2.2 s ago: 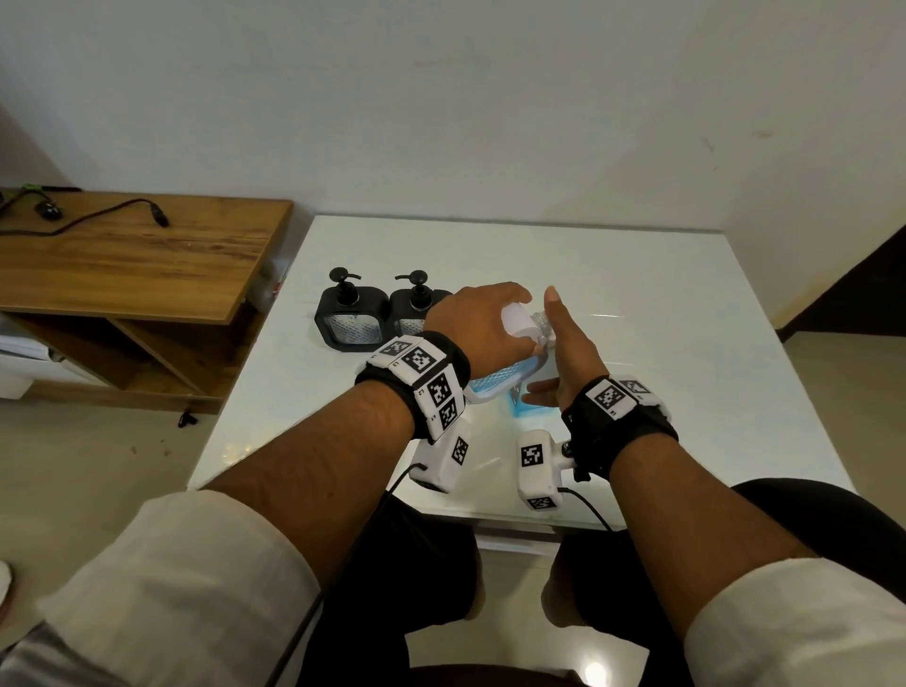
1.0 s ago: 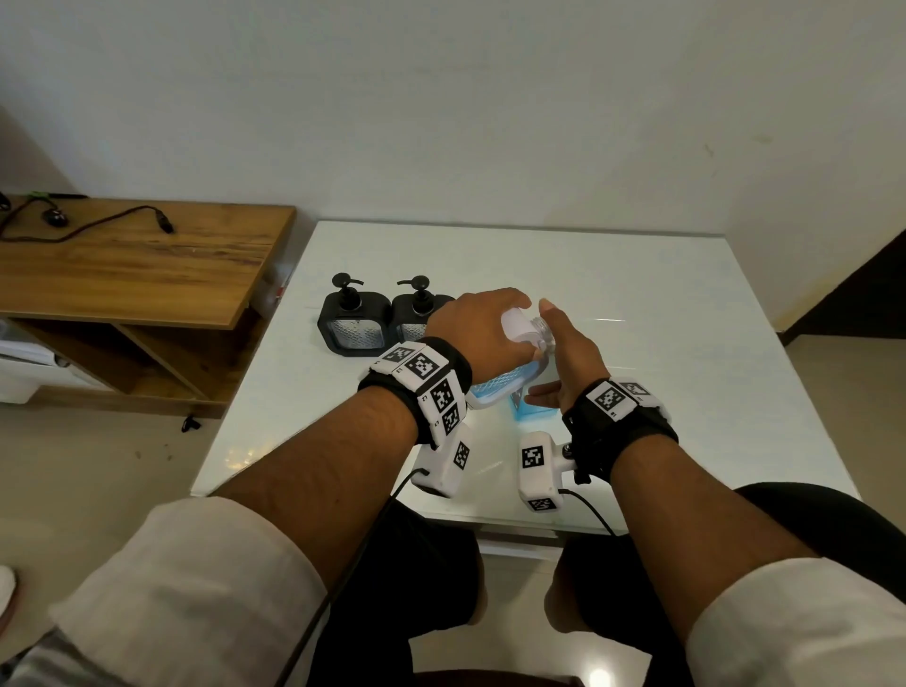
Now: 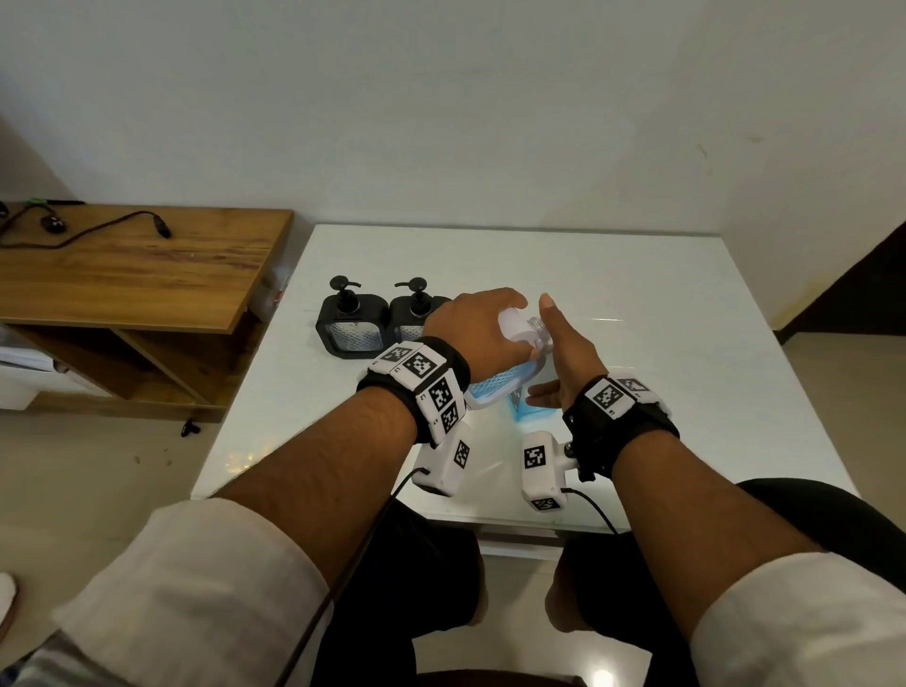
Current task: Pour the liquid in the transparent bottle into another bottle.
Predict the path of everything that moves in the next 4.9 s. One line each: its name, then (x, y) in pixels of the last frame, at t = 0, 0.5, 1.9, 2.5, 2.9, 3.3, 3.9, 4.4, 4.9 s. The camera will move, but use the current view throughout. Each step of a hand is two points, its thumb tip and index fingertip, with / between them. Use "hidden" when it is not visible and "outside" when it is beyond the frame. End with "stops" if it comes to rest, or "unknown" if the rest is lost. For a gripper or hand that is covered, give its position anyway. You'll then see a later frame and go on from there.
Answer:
white-framed square clear bottle: (503, 368) (492, 368) (474, 376) (479, 377) (480, 376) (484, 375) (488, 374) stops
left hand: (533, 342)/(524, 301) (523, 347)/(515, 304) (512, 362)/(509, 313) (517, 360)/(514, 310) (517, 360)/(516, 312) (519, 357)/(518, 311) (522, 354)/(520, 307) stops
right hand: (543, 300)/(529, 334) (527, 300)/(533, 336) (521, 343)/(544, 359) (532, 346)/(552, 357) (528, 347)/(539, 362) (528, 345)/(541, 360) (529, 328)/(531, 346) (530, 316)/(524, 342) (527, 316)/(521, 343)

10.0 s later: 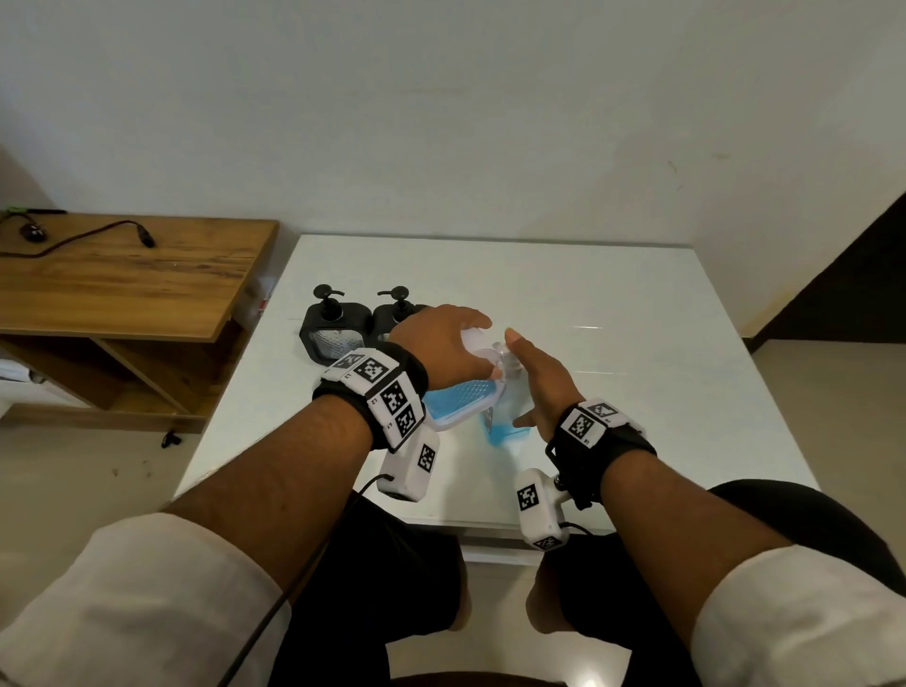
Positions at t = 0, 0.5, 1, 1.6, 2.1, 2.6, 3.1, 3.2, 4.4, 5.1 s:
right hand: (504, 327)/(488, 349) (505, 325)/(483, 351) (508, 323)/(490, 350) (512, 322)/(493, 361) (511, 319)/(515, 372) (520, 326)/(510, 369) (519, 327)/(515, 370) (517, 325)/(516, 370) (498, 318)/(485, 357) (516, 341)/(531, 361)

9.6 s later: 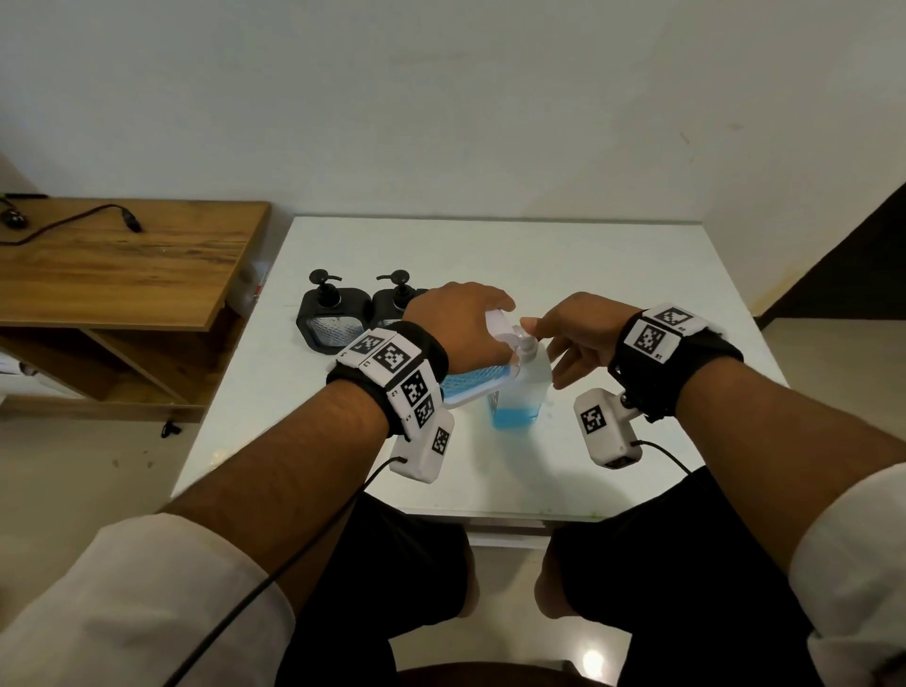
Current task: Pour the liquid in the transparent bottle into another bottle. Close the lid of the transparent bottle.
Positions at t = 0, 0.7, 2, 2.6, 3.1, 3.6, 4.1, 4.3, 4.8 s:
white-framed square clear bottle: (478, 367) (477, 368) (452, 374) (457, 372) (452, 375) (433, 380) (405, 376) (393, 379) (389, 384)
tall translucent pump bottle: (521, 387) (519, 386) (521, 388) (521, 382) (574, 365) (559, 338) stops
left hand: (516, 345)/(513, 300) (517, 344)/(511, 297) (468, 351)/(437, 332) (449, 365)/(431, 336) (441, 375)/(423, 341) (422, 383)/(406, 349) (392, 379)/(377, 354) (382, 384)/(364, 359) (374, 391)/(358, 367)
right hand: (517, 327)/(532, 347) (518, 325)/(537, 341) (505, 359)/(514, 328) (519, 351)/(537, 341) (574, 330)/(596, 324) (515, 296)/(533, 281) (449, 322)/(453, 324) (448, 347)/(457, 341) (455, 376)/(462, 369)

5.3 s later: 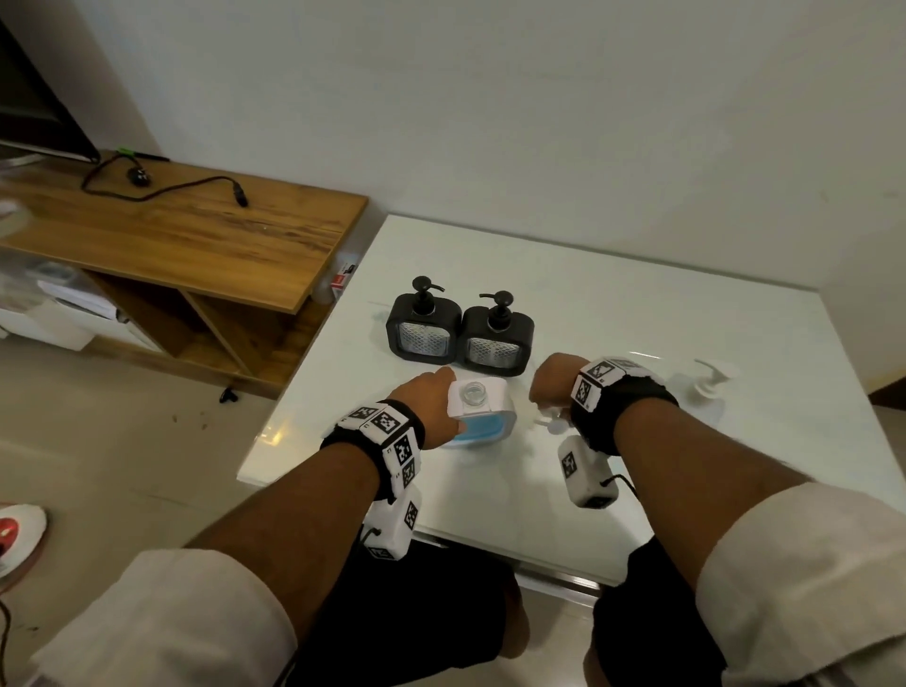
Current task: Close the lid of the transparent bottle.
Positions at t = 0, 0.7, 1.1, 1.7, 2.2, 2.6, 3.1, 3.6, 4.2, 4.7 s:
white-framed square clear bottle: (478, 414) (535, 446) (538, 445) (536, 449) (533, 451) stops
white pump lid with tube: (553, 415) (623, 402) (602, 411) (544, 395) (540, 412) stops
left hand: (465, 425)/(452, 391) (520, 450)/(509, 414) (522, 453)/(509, 391) (530, 444)/(517, 404) (527, 444)/(522, 408) (528, 445)/(523, 414) (527, 443)/(520, 407) stops
right hand: (534, 407)/(544, 400) (627, 410)/(607, 390) (614, 396)/(603, 389) (542, 403)/(521, 376) (550, 422)/(518, 402) (545, 428)/(529, 412) (535, 425)/(525, 374) (526, 428)/(544, 340) (537, 421)/(522, 364) (521, 421)/(527, 381)

